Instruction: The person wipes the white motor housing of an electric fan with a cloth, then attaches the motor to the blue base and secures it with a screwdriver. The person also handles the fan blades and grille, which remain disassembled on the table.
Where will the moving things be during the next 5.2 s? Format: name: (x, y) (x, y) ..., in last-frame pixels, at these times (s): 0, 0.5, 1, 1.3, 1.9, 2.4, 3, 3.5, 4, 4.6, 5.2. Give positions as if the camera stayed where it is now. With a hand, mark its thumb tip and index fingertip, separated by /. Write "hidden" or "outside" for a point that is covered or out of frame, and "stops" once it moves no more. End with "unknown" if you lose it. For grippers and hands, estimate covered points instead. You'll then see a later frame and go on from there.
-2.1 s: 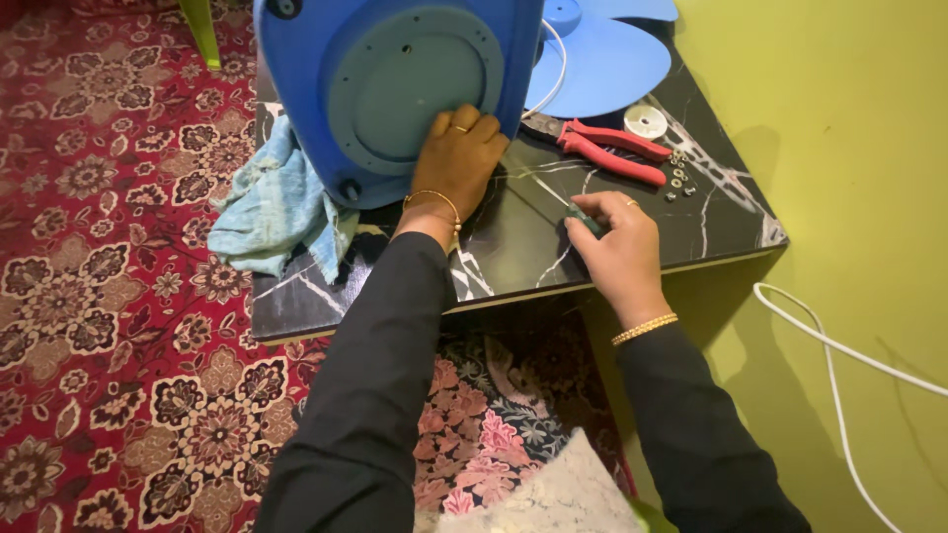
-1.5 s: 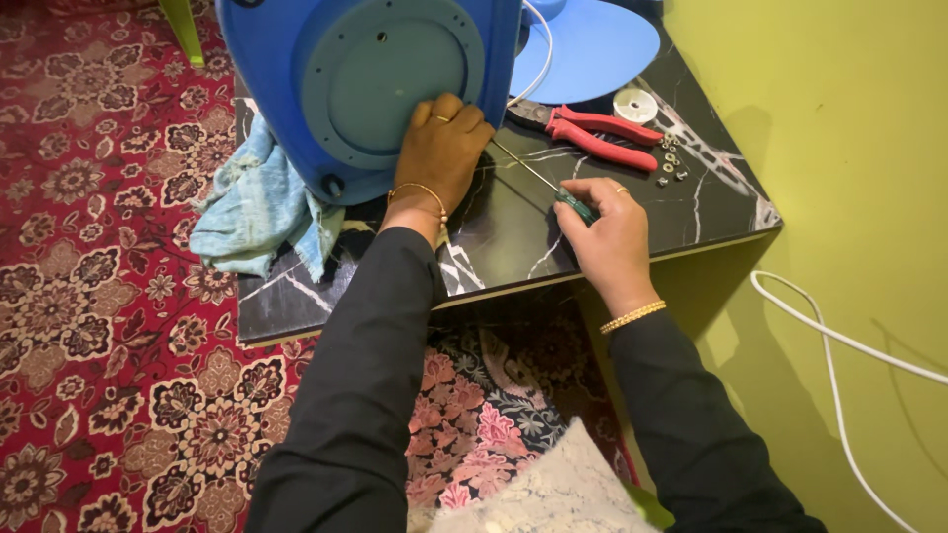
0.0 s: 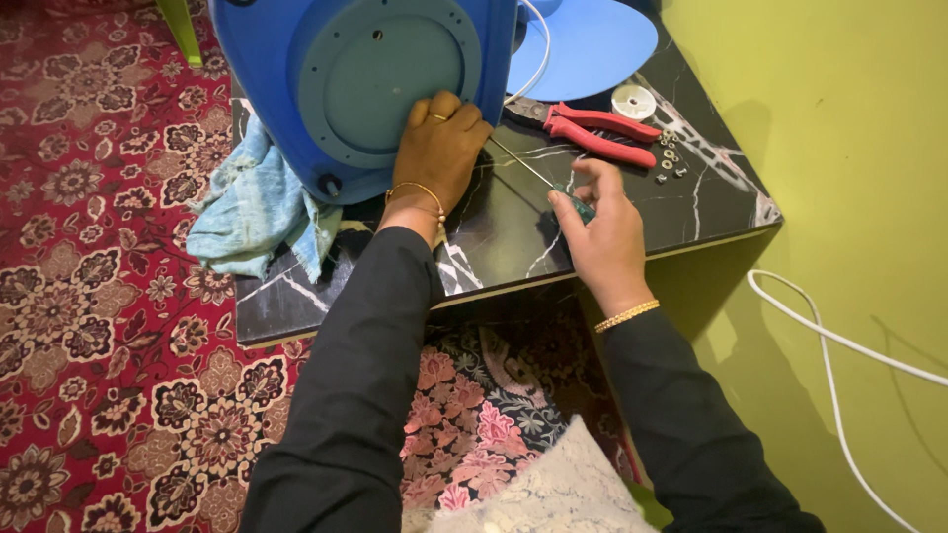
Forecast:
right hand: (553, 199)/(576, 174) (558, 195)/(572, 197) (557, 204)/(571, 192) (556, 196)/(569, 187) (552, 200)/(572, 187) (555, 199)/(565, 187) (556, 200)/(568, 187) (555, 200)/(569, 189) (554, 201)/(565, 185) (551, 197)/(568, 188) (545, 194)/(567, 167)

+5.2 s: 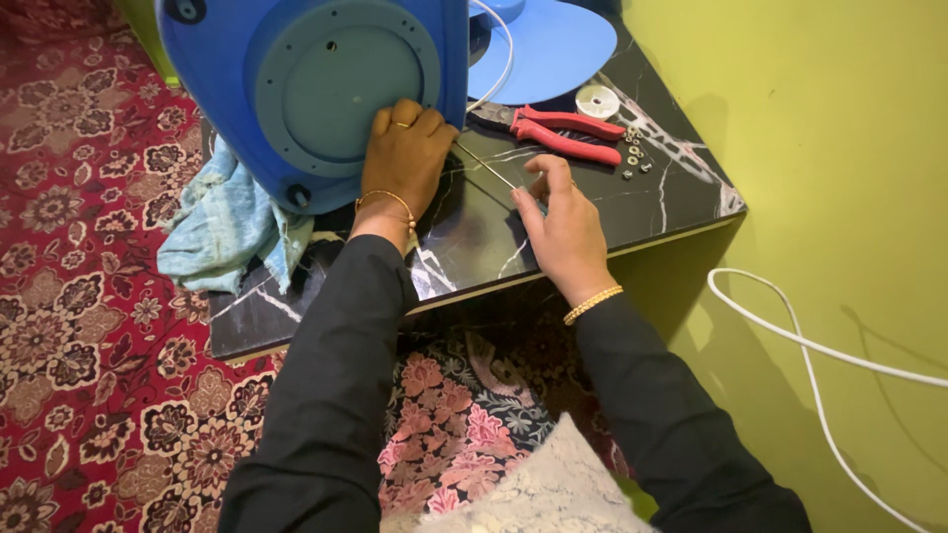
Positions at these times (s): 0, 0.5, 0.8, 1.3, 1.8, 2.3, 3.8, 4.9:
right hand: (515, 193)/(535, 165) (511, 193)/(531, 166) (511, 195)/(529, 164) (509, 197)/(526, 175) (518, 204)/(532, 191) stops

